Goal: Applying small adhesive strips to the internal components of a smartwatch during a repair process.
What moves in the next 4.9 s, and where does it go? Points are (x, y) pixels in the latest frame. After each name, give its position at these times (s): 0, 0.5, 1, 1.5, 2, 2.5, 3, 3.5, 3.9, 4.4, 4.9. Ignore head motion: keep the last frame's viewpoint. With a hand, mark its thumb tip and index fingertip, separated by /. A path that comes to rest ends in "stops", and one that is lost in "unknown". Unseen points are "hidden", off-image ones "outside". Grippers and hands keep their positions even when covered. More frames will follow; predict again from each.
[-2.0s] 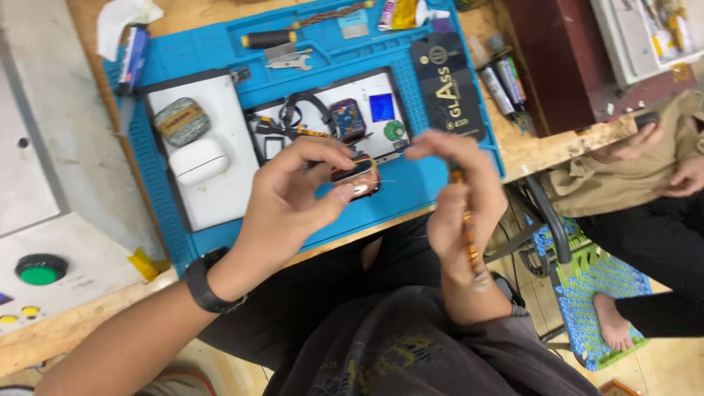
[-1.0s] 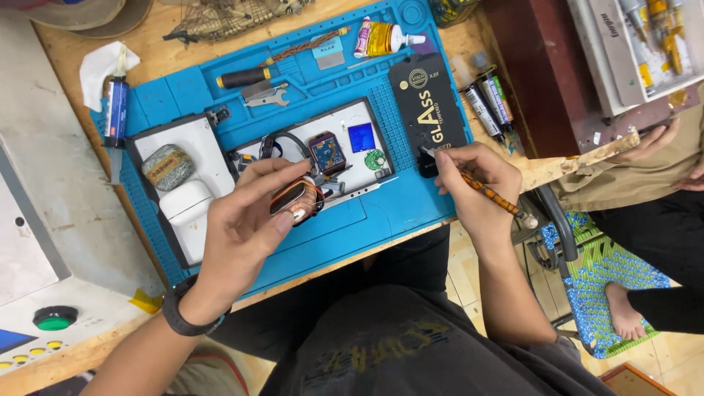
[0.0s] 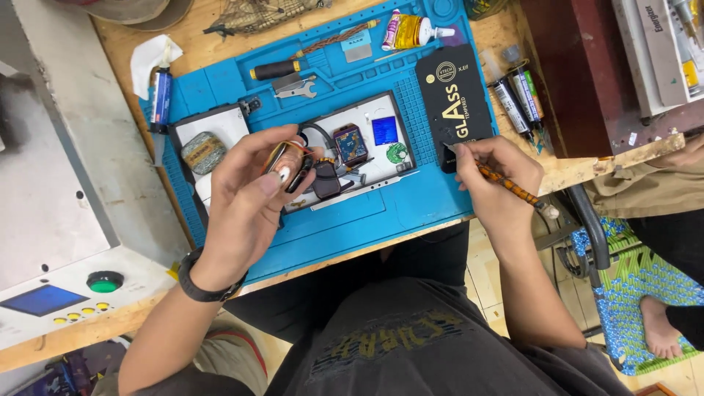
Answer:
smartwatch body wrapped in rubber bands: (288, 165) (308, 170) (290, 171) (262, 185) (249, 184) (247, 186) (248, 187) (252, 186) (252, 187) stops
precision knife with orange patterned handle: (503, 181) (524, 171) (495, 154) (468, 175) (372, 223) (375, 231) (370, 231) (362, 230) (363, 230) (358, 231) (356, 231)
left hand: (280, 173)/(292, 133) (306, 174)/(318, 147) (289, 177)/(296, 147) (264, 188)/(263, 161) (256, 201)/(254, 156) (257, 210)/(247, 164) (263, 211)/(246, 165) (268, 204)/(254, 167) (270, 205)/(254, 173) (262, 201)/(251, 179) (264, 200)/(250, 180)
right hand: (458, 147)/(456, 155) (470, 131)/(469, 138) (447, 123)/(447, 128) (400, 155)/(407, 134) (332, 220)/(325, 205) (333, 221)/(319, 205) (330, 222)/(318, 203) (323, 217)/(310, 201) (322, 216)/(307, 200) stops

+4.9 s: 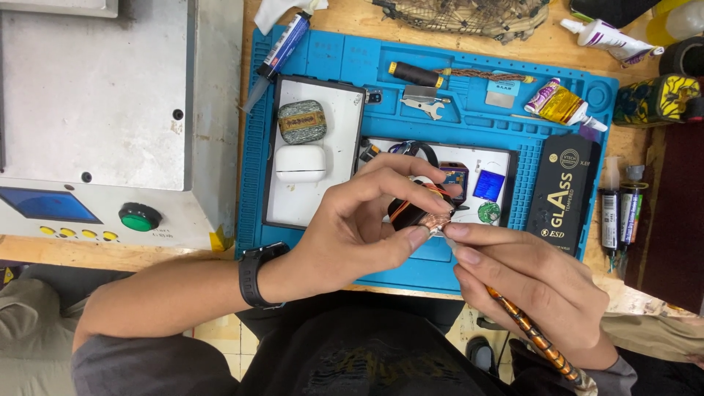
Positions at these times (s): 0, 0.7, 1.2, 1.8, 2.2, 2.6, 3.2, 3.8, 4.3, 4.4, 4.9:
smartwatch body wrapped in rubber bands: (419, 212) (418, 208) (417, 208) (415, 207) (412, 209) (407, 207) (407, 205) (416, 190) (422, 199) (420, 200) (423, 205)
precision knife with orange patterned handle: (519, 315) (519, 309) (517, 313) (512, 311) (508, 310) (502, 310) (510, 304) outside (614, 255) (613, 254) (630, 271)
left hand: (428, 233)/(438, 211) (426, 227)/(436, 206) (422, 229)/(433, 209) (423, 228)/(434, 203) (418, 223)/(431, 203) (421, 224)/(426, 205) (418, 213)/(426, 197) (417, 194)/(423, 182) (423, 202)/(431, 188) (423, 204)/(432, 190) (427, 210)/(437, 196)
right hand: (453, 267)/(461, 250) (450, 260)/(458, 241) (454, 269)/(460, 253) (447, 266)/(456, 249) (444, 263)/(453, 245) (439, 265)/(444, 246) (444, 257)/(447, 239) outside (574, 207)/(571, 210) (573, 207)/(569, 208) (595, 212)/(585, 213)

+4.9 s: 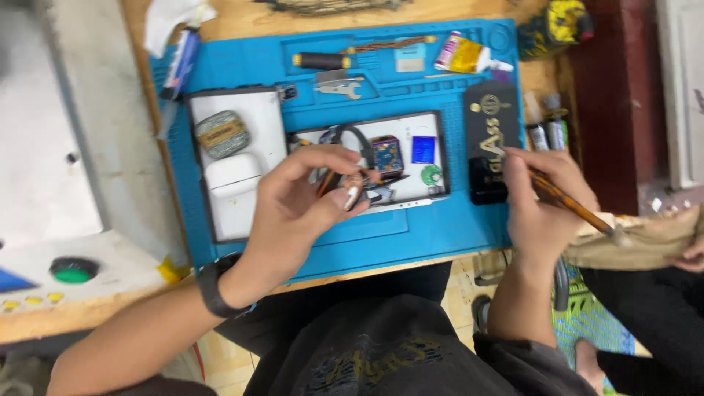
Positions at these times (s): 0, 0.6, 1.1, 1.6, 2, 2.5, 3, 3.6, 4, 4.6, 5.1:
smartwatch body wrapped in rubber bands: (343, 187) (325, 197) (326, 199) (325, 198) (323, 195) (321, 196) (317, 197) (319, 197) (321, 200) (320, 193) (323, 202)
precision knife with orange patterned handle: (559, 196) (429, 284) (427, 282) (422, 278) (413, 277) (423, 272) (422, 273) (423, 275) (426, 279) (463, 279) (434, 213)
left hand: (349, 191)/(353, 174) (338, 201)/(337, 184) (340, 203)/(342, 187) (340, 204)/(339, 188) (338, 201)/(337, 184) (338, 203)/(337, 186) (335, 203)/(331, 188) (338, 208)/(331, 193) (340, 209)/(335, 197) (333, 195)/(339, 185) (332, 205)/(301, 150)
right hand: (517, 150)/(510, 154) (384, 251)/(384, 232) (382, 244)/(383, 228) (382, 236)/(382, 222) (373, 232)/(377, 219) (388, 240)/(391, 222) (384, 235)/(384, 220) (380, 241)/(380, 224) (379, 242)/(382, 224) (443, 270)/(422, 219) (360, 215)/(355, 175)

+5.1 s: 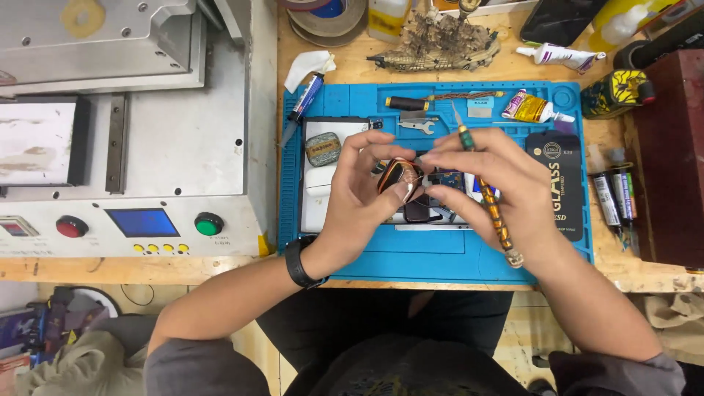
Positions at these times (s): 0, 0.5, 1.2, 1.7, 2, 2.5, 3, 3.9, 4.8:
smartwatch body wrapped in rubber bands: (400, 180) (406, 178) (401, 175) (404, 176) (412, 173) (414, 174) (420, 177) (416, 181) (408, 181)
precision knife with orange patterned handle: (486, 192) (482, 202) (471, 205) (472, 204) (476, 193) (469, 198) (477, 193) (470, 197) (467, 201)
left hand: (407, 183)/(391, 142) (412, 188)/(395, 154) (409, 188)/(387, 155) (406, 189)/(386, 157) (410, 184)/(396, 154) (418, 181)/(419, 154) (420, 190)/(416, 162) (418, 193)/(413, 166) (412, 196)/(411, 167)
right hand: (428, 190)/(429, 158) (431, 197)/(437, 180) (423, 199)/(426, 183) (418, 202)/(431, 186) (422, 201)/(436, 163) (419, 205)/(428, 163) (429, 207)/(432, 173) (423, 209)/(422, 179) (421, 209)/(424, 183)

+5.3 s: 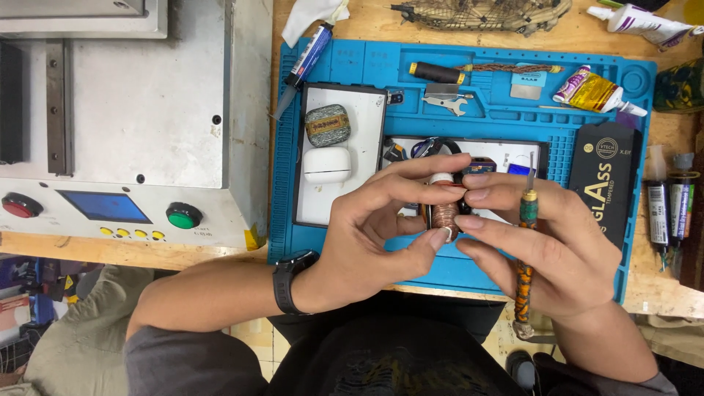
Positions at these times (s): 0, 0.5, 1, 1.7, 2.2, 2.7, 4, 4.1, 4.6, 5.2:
precision knife with orange patterned handle: (526, 247) (523, 261) (519, 263) (513, 269) (518, 264) (520, 268) (519, 267) (520, 267) (516, 268) (523, 267)
left hand: (446, 235)/(454, 198) (446, 237)/(452, 198) (446, 237)/(450, 202) (444, 235)/(448, 198) (446, 238)/(452, 194) (447, 240)/(462, 192) (445, 238)/(465, 187) (448, 238)/(465, 189) stops
right hand: (464, 246)/(471, 220) (476, 243)/(481, 217) (477, 254)/(485, 231) (462, 246)/(466, 230) (466, 234)/(469, 229) (461, 242)/(469, 234) stops

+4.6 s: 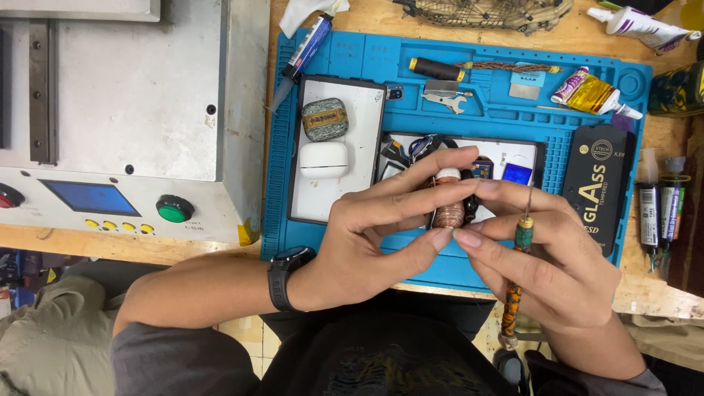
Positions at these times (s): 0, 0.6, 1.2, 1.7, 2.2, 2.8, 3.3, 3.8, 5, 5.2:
precision knife with orange patterned handle: (518, 266) (525, 265) (523, 262) (521, 260) (519, 261) (514, 246) (520, 254) stops
left hand: (450, 234)/(469, 185) (450, 233)/(471, 189) (448, 230)/(469, 187) (448, 230)/(469, 185) (447, 230)/(470, 185) (448, 223)/(465, 180) (446, 227)/(459, 202) (451, 237)/(460, 206) (454, 236)/(472, 208) (454, 236)/(472, 208)
right hand: (463, 242)/(470, 232) (467, 239)/(475, 230) (466, 234)/(475, 224) (475, 238)/(471, 223) (467, 232)/(471, 224) (439, 243)/(467, 211) (449, 246)/(471, 222) (451, 248)/(469, 225) (480, 241)/(473, 227) (480, 241)/(474, 224)

